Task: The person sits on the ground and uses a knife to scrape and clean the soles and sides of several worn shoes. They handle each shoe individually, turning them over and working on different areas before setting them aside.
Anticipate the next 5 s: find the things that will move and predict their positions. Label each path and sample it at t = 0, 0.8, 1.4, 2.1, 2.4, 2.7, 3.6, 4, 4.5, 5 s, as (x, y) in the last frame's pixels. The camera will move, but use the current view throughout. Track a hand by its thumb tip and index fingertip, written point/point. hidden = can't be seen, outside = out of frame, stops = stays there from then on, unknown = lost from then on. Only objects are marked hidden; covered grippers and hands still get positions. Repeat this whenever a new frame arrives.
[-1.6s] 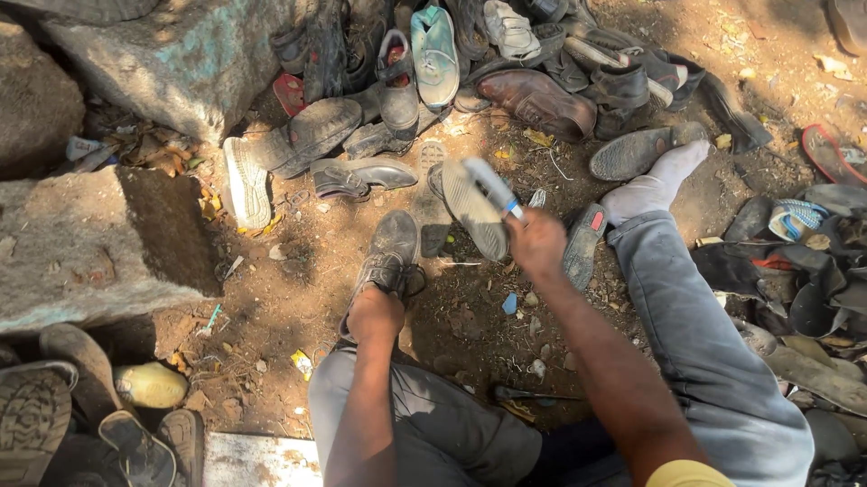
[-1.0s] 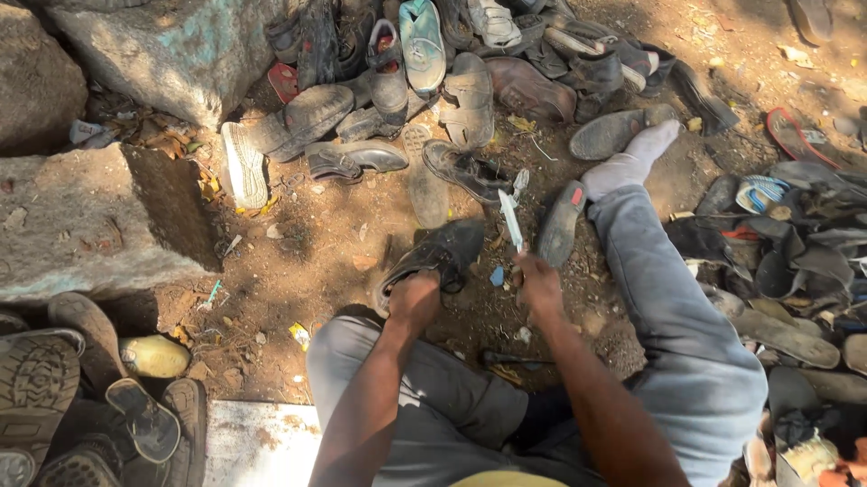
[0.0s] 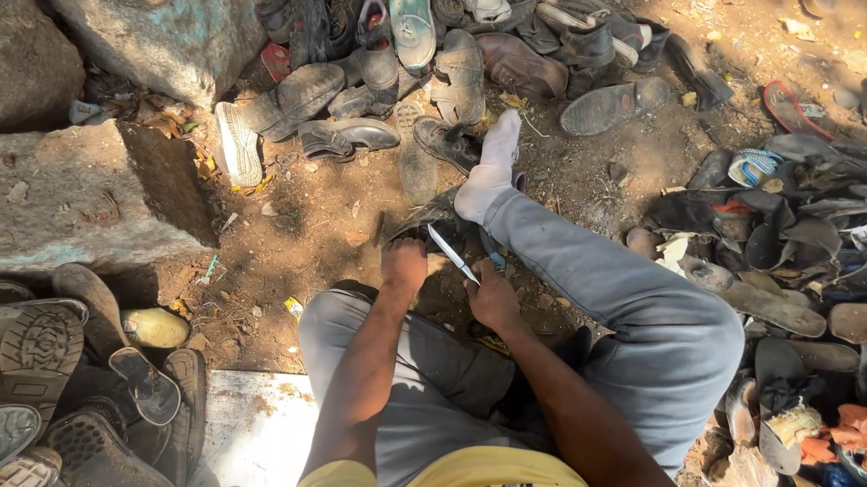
knife with blue and black handle: (455, 257) (460, 224) (470, 192) (461, 229) (459, 241) (456, 254) (453, 255) (443, 275) (435, 287) (433, 294)
black lace-up shoe: (431, 225) (436, 225) (436, 227) (443, 216) stops
small black strap shoe with red lining: hidden hidden (460, 166) (428, 73) stops
left hand: (420, 250)/(419, 249) (424, 249)/(422, 248) (424, 251)/(424, 251) (429, 254)/(430, 254) (430, 257)/(431, 259) (433, 255)/(434, 259) (431, 247)/(424, 240) (431, 246)/(424, 240) (432, 244)/(429, 238) (435, 245)/(433, 239)
right hand: (466, 278)/(476, 269) (481, 239)/(495, 227) (462, 199)/(486, 168) (465, 257)/(473, 253) (453, 255)/(460, 253) (465, 272)/(477, 263) (460, 265)/(468, 270) (455, 293)/(460, 307) (439, 300)/(440, 304) (430, 310)/(433, 319)

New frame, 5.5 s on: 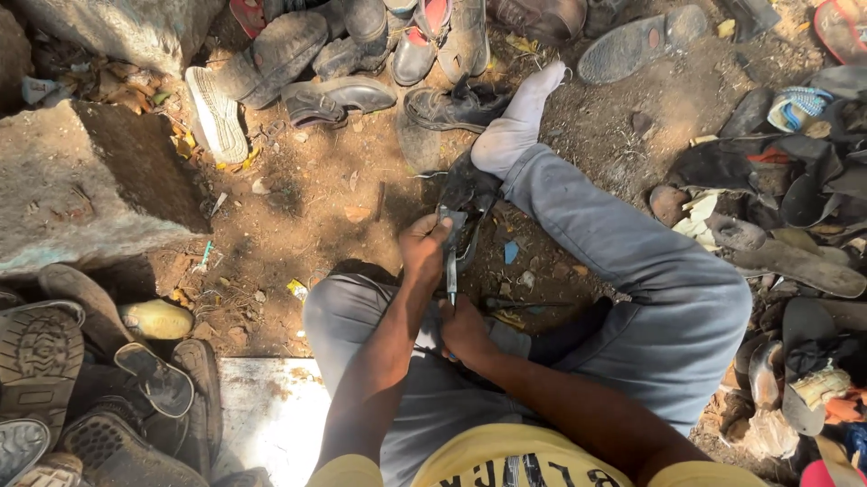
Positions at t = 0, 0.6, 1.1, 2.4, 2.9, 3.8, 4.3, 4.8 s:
knife with blue and black handle: (451, 277) (474, 284) (480, 278) (492, 241) (482, 251) (483, 261) (501, 268) (506, 238)
black lace-up shoe: (465, 199) (474, 203) (477, 203) (471, 165) (473, 168) (481, 175) (465, 207) (425, 223)
left hand: (450, 221)/(452, 219) (450, 255)/(454, 251) (460, 270)/(461, 270) (493, 228)/(488, 226) (491, 215)/(490, 212) (473, 224)/(483, 207) (482, 240)/(477, 235) (485, 200)/(479, 202)
right hand: (441, 299)/(445, 309) (471, 299)/(474, 310) (478, 293)/(484, 302) (491, 250)/(495, 246) (476, 258)/(480, 253) (476, 264)/(479, 265) (494, 283)/(506, 285) (514, 254)/(523, 255)

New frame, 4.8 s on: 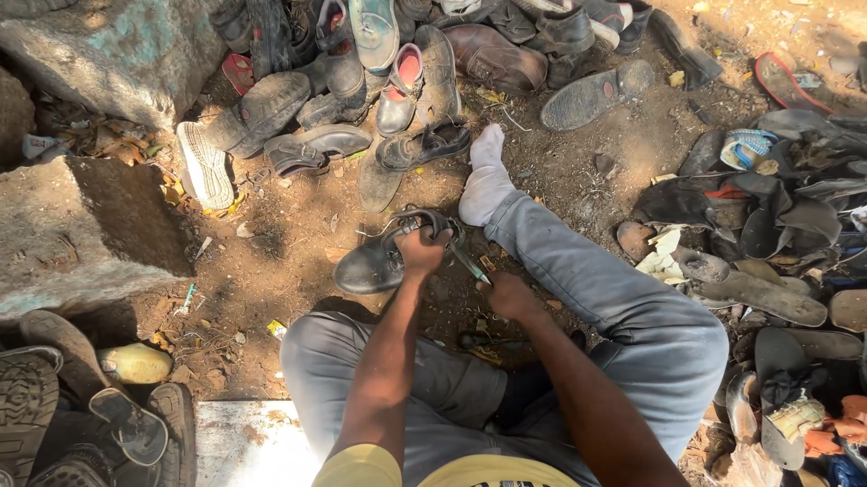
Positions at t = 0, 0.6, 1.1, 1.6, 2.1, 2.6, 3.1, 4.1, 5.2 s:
knife with blue and black handle: (471, 266) (443, 278) (424, 301) (460, 277) (467, 259) (469, 245) (460, 245) (457, 263) (441, 239)
black lace-up shoe: (393, 254) (389, 248) (391, 244) (410, 235) (425, 238) (428, 235) (422, 234) (422, 240) (412, 243)
left hand: (449, 231)/(444, 233) (430, 226)/(431, 233) (417, 219)/(412, 233) (437, 249)/(421, 236) (442, 233)/(416, 234) (438, 234)/(427, 231) (432, 229)/(425, 226) (426, 231)/(421, 232) (397, 228)/(401, 223)
right hand: (480, 281)/(489, 282) (446, 300)/(455, 300) (429, 324)/(437, 329) (462, 301)/(471, 306) (470, 276)/(480, 278) (473, 258)/(483, 257) (464, 259)/(475, 257) (456, 281)/(468, 286) (445, 251)/(452, 236)

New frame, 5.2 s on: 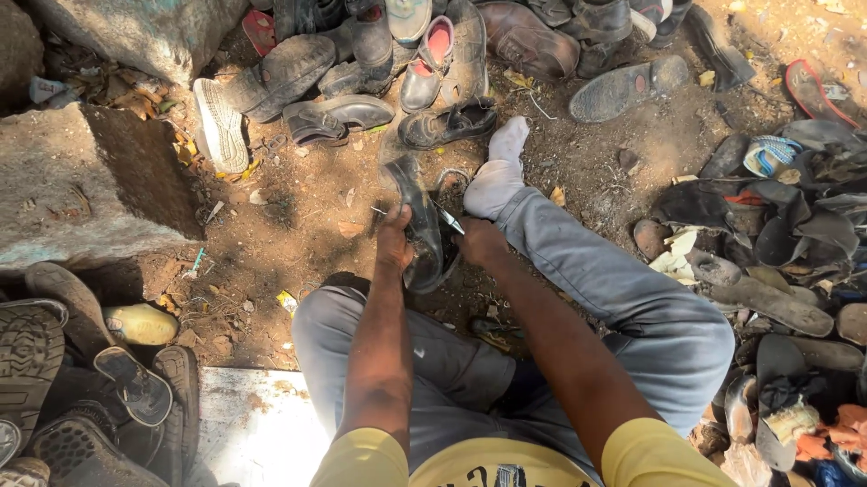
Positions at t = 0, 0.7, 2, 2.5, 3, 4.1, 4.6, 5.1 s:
knife with blue and black handle: (451, 222) hidden (469, 294) (451, 297) (443, 287) hidden hidden hidden
black lace-up shoe: (421, 223) (430, 230) (437, 194) (428, 204) (418, 224) (408, 221) (404, 223) (405, 229)
left hand: (407, 207)/(412, 202) (432, 215)/(425, 207) (457, 230)/(418, 221) (441, 217)/(420, 223) (406, 223)/(419, 231) (419, 201)/(412, 199) (415, 203)/(407, 203) (407, 204)/(403, 205)
right hand: (454, 235)/(462, 220) (700, 181)/(719, 172) (474, 306)/(480, 310) (451, 316)/(453, 317) (437, 292)/(442, 297) (439, 215)/(434, 191) (437, 231)/(434, 214) (445, 253)/(441, 232)

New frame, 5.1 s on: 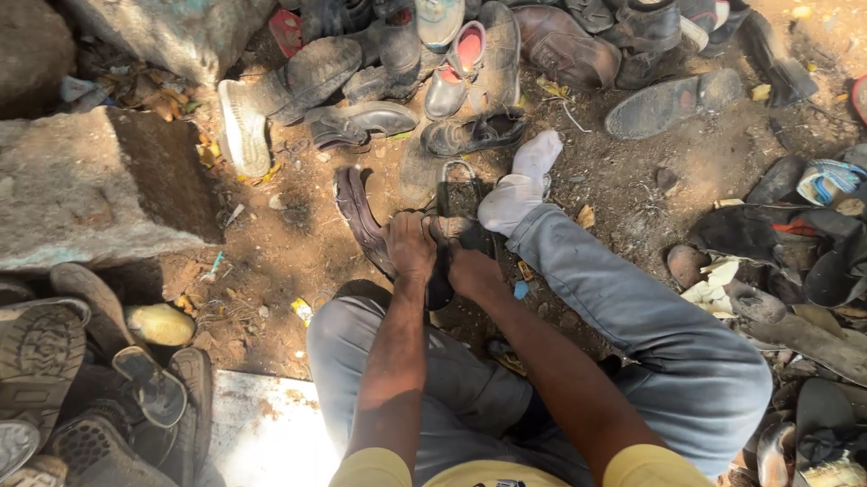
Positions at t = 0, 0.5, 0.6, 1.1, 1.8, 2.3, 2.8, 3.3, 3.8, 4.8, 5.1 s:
knife with blue and black handle: hidden hidden (471, 297) (504, 319) (514, 314) (520, 311) (503, 300) (532, 282) (511, 290) (499, 291) (494, 302)
black lace-up shoe: (420, 243) (417, 256) (418, 269) (414, 287) (398, 288) (384, 275) hidden hidden hidden hidden hidden
black shoe sole with raised rim: hidden hidden (466, 237) (466, 237) (466, 237) (466, 237) (466, 237) (465, 238) outside hidden hidden
flat dusty brown sole: (419, 172) (419, 172) (419, 172) (419, 172) (419, 172) (419, 172) (419, 172) (419, 172) (419, 172) (208, 285) hidden
left hand: (423, 218)/(420, 219) (416, 228)/(411, 225) (412, 232)/(407, 230) (418, 252)/(402, 222) (437, 299)/(437, 291) (403, 261)/(396, 259) outside (458, 270)/(463, 277) (65, 394)/(87, 349) (195, 368)/(203, 364) (241, 278)/(258, 272)
right hand: (459, 271)/(457, 248) (477, 307)/(472, 283) (490, 327)/(484, 298) (530, 339)/(523, 316) (481, 314)/(467, 282) (536, 345)/(537, 318) (516, 336)/(521, 306) (537, 316)/(542, 297) (520, 323)/(526, 302) (510, 322)/(512, 301) (501, 328)/(504, 303)

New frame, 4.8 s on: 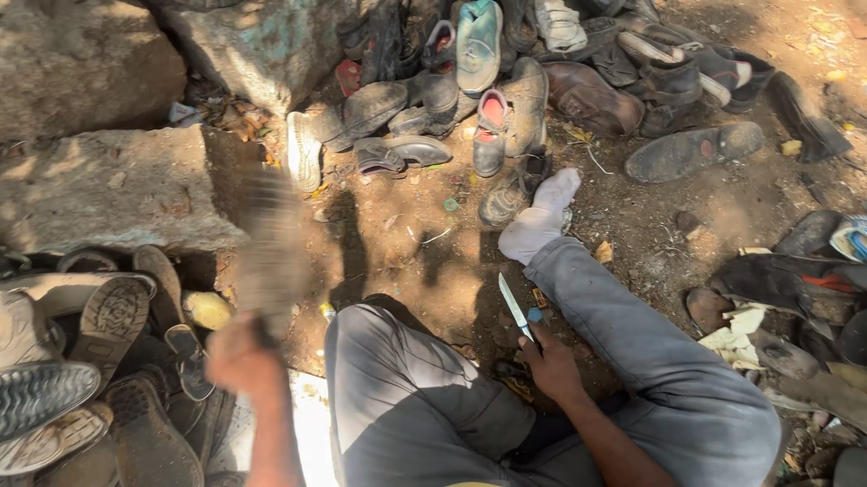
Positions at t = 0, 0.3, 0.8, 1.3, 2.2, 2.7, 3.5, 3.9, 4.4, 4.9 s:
knife with blue and black handle: (516, 310) (510, 319) (523, 314) (515, 313) (516, 309) (502, 287) (496, 283) (492, 284) (479, 287) (471, 290)
small black strap shoe with red lining: (402, 153) (402, 153) (416, 138) (444, 240) (473, 259) (480, 257) stops
left hand: (248, 318)/(253, 318) (295, 254)/(309, 253) (393, 148)/(389, 123) (415, 240)/(407, 240) (465, 276)/(460, 272) (476, 279)/(471, 274) (479, 283)/(474, 276) (480, 278)/(472, 271) (477, 276)/(471, 267) (475, 268)/(468, 261)
right hand: (522, 340)/(527, 322) (513, 344)/(519, 323) (522, 338)/(532, 327) (516, 343)/(521, 328) (518, 336)/(531, 318) (514, 320)/(519, 295) (498, 306)/(503, 284) (498, 303)/(499, 302) (481, 297)/(476, 299) (466, 296)/(470, 293)

